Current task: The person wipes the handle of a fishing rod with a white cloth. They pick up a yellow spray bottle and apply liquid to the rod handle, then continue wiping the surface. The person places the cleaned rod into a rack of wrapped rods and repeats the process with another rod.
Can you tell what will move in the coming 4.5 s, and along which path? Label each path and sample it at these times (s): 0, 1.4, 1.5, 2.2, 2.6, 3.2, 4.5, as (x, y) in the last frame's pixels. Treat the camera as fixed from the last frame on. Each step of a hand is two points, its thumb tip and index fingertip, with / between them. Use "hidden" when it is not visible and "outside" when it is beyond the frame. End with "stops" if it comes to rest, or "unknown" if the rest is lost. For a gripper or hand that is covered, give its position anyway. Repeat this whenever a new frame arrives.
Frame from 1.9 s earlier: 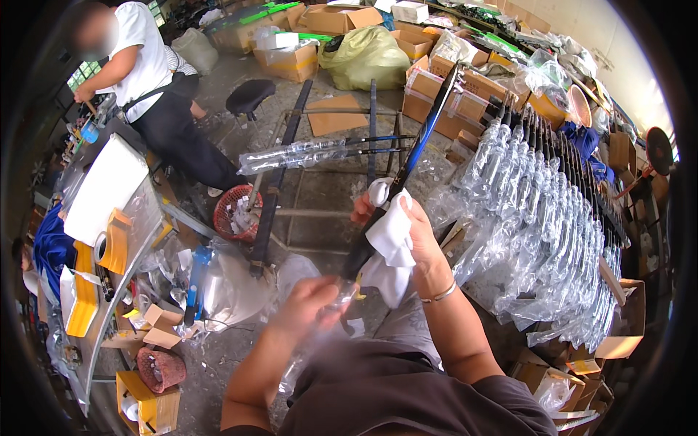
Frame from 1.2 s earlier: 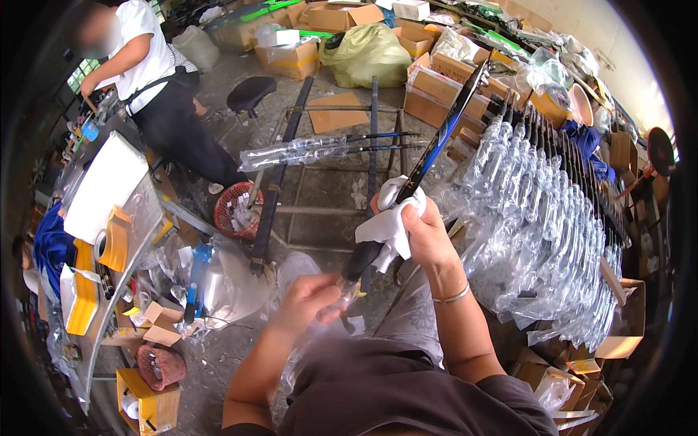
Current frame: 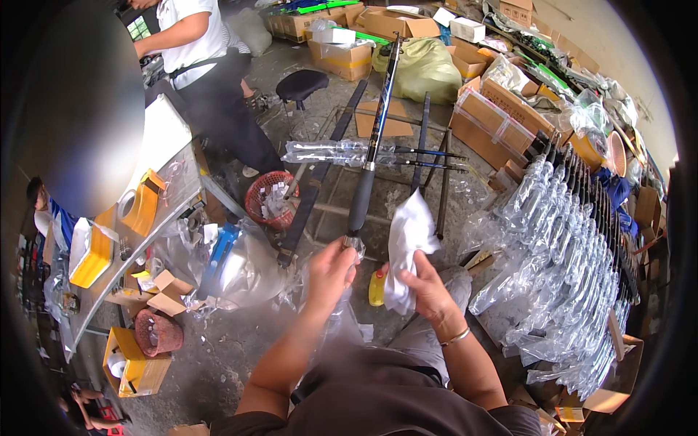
black and blue fishing rod with plastic-wrapped handle: (357, 218) (345, 213) (345, 213) (372, 221) (382, 229) (386, 238) (391, 241)
white cloth: (409, 245) (418, 281) (419, 281) (412, 193) (414, 192) (419, 196) (424, 210)
left hand: (350, 248)/(356, 243) (329, 235)/(357, 233) (330, 235)/(359, 233) (354, 244)/(380, 248) (366, 254)/(385, 257) (370, 261)/(386, 264) (375, 262)/(392, 266)
right hand: (402, 272)/(396, 253) (442, 249)/(438, 252) (450, 243)/(442, 251) (404, 199)/(410, 183) (403, 202)/(411, 187) (408, 209)/(417, 196) (414, 218)/(424, 206)

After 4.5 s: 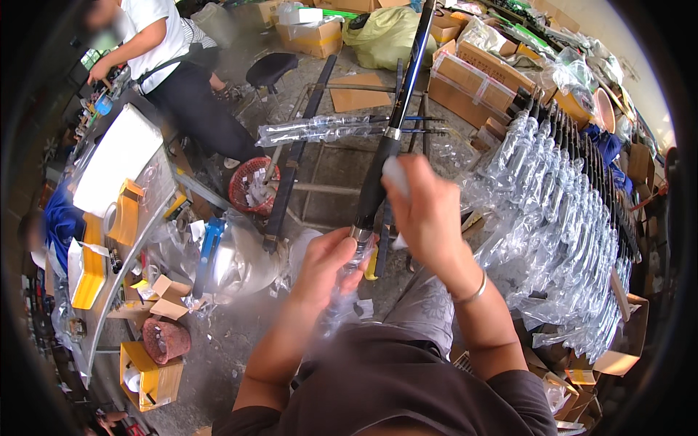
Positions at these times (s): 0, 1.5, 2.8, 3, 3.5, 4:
black and blue fishing rod with plastic-wrapped handle: (365, 214) (362, 208) (356, 200) (355, 199) (352, 202) (353, 196)
white cloth: (395, 177) (398, 156) (400, 226) (390, 168) (457, 158) (415, 190)
left hand: (349, 238)/(370, 241) (349, 248)/(374, 230) (343, 247)/(338, 206) (343, 244)/(337, 205) (342, 249)/(333, 214) (348, 247)/(341, 213)
right hand: (386, 187)/(395, 173) (398, 163)/(387, 142) (403, 219)/(386, 190) (395, 186)/(381, 157) (428, 169)/(412, 137) (414, 192)/(405, 169)

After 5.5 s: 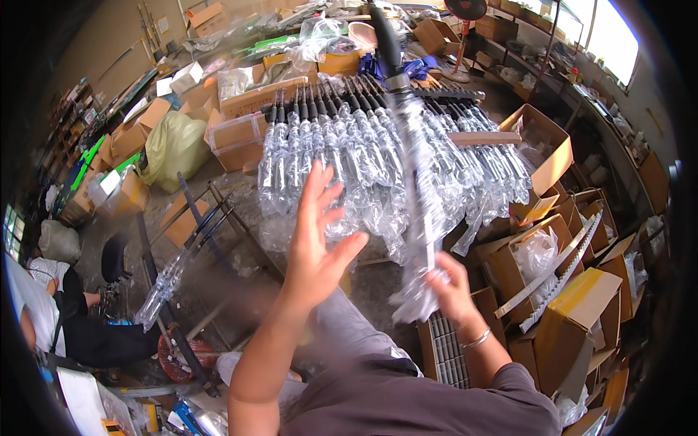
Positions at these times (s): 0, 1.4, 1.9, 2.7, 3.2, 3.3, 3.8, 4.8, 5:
black and blue fishing rod with plastic-wrapped handle: (401, 93) (436, 115) (396, 116) (300, 125) hidden hidden hidden hidden hidden
white cloth: hidden hidden hidden (386, 252) (316, 286) (313, 289) (307, 314) (291, 375) (282, 375)
black and blue fishing rod with plastic-wrapped handle: (178, 258) (178, 258) (178, 258) (178, 258) (187, 254) (187, 254) (123, 241) (187, 422) (194, 419)
left hand: (360, 234)/(310, 169) (253, 337)/(243, 325) (264, 346)/(252, 333) (213, 297)/(205, 291) (197, 253)/(191, 244) (195, 253)/(191, 246) (131, 236)/(121, 232) (194, 422)/(191, 395) (210, 423)/(210, 399)
right hand: (425, 276)/(419, 264) (467, 163)/(465, 171) (474, 163)/(467, 162) (394, 205)/(395, 212) (311, 257)/(326, 266) (307, 261)/(322, 269) (301, 277)/(307, 278) (262, 359)/(266, 349) (260, 360)/(259, 345)

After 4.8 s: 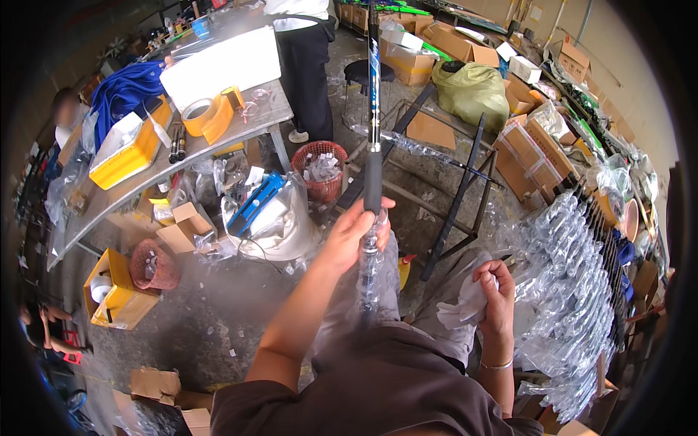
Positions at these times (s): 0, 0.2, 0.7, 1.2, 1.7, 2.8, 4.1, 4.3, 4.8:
white cloth: (467, 302) (466, 294) (472, 244) (468, 191) (456, 198) (454, 182) (488, 250) (487, 228) (490, 209)
black and blue fishing rod with plastic-wrapped handle: (372, 207) (375, 214) (396, 206) (454, 168) (426, 138) (410, 111) (403, 197) (405, 194) (423, 185)
left hand: (369, 214)/(392, 205) (369, 233)/(388, 225) (386, 231)/(389, 229) (455, 204)/(448, 202) (433, 170)/(421, 172) (421, 138)/(410, 139) (392, 207)/(399, 184) (397, 203)/(404, 179) (455, 224)/(459, 224)
right hand: (484, 273)/(482, 271) (487, 272)/(484, 264) (478, 221)/(468, 212) (493, 178)/(467, 174) (477, 194)/(467, 190) (498, 177)/(487, 188) (522, 228)/(502, 227) (520, 210)/(502, 210) (519, 179)/(511, 173)

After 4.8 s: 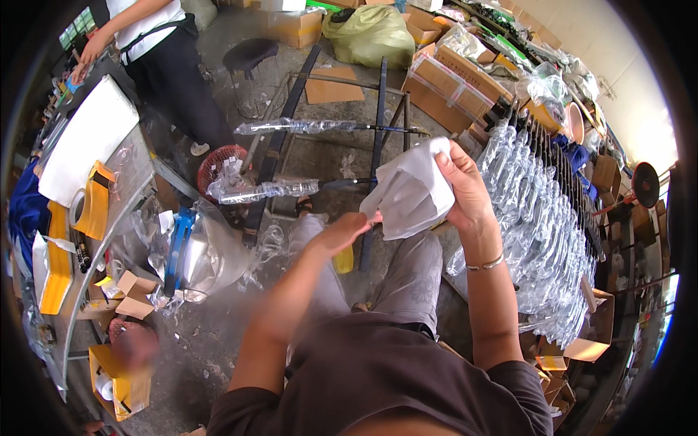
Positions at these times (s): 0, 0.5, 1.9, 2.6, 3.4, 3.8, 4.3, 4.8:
white cloth: (412, 192) (378, 186) (379, 147) (342, 146) (393, 168) (393, 154) (358, 190) (387, 221)
left hand: (377, 213)/(383, 207) (366, 180)/(363, 154) (335, 120)/(327, 80) (334, 142)/(329, 103) (373, 158)/(375, 125) (368, 140)/(366, 130) (346, 171)/(360, 162) (373, 226)/(370, 222)
right hand: (440, 157)/(429, 149) (409, 180)/(416, 171) (456, 120)/(450, 115) (354, 262)/(352, 244) (414, 133)/(411, 108) (423, 129)/(419, 129) (413, 208)/(395, 212) (414, 210)/(387, 203)

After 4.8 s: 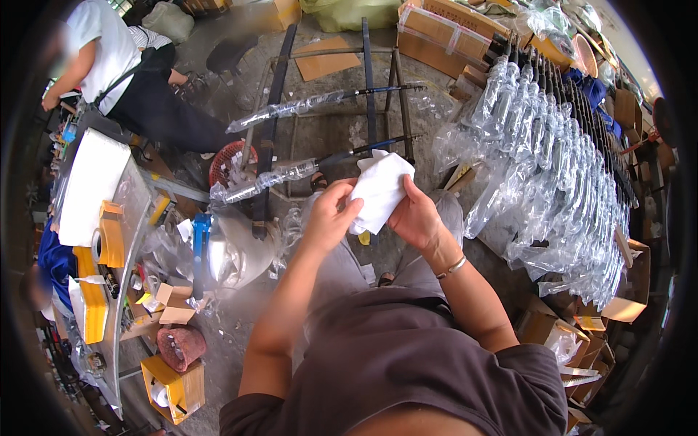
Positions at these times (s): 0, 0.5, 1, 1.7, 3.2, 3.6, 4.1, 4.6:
white cloth: (380, 191) (379, 217) (401, 247) (390, 217) (371, 207) stops
left hand: (363, 199)/(361, 195) (361, 216)/(364, 204) (371, 246)/(369, 232) (329, 203)/(323, 191) (331, 210)/(328, 206) stops
right hand: (408, 173)/(378, 171) (382, 213)/(379, 206) (402, 238)/(396, 233) (392, 214)/(391, 210) (367, 218)/(366, 202) stops

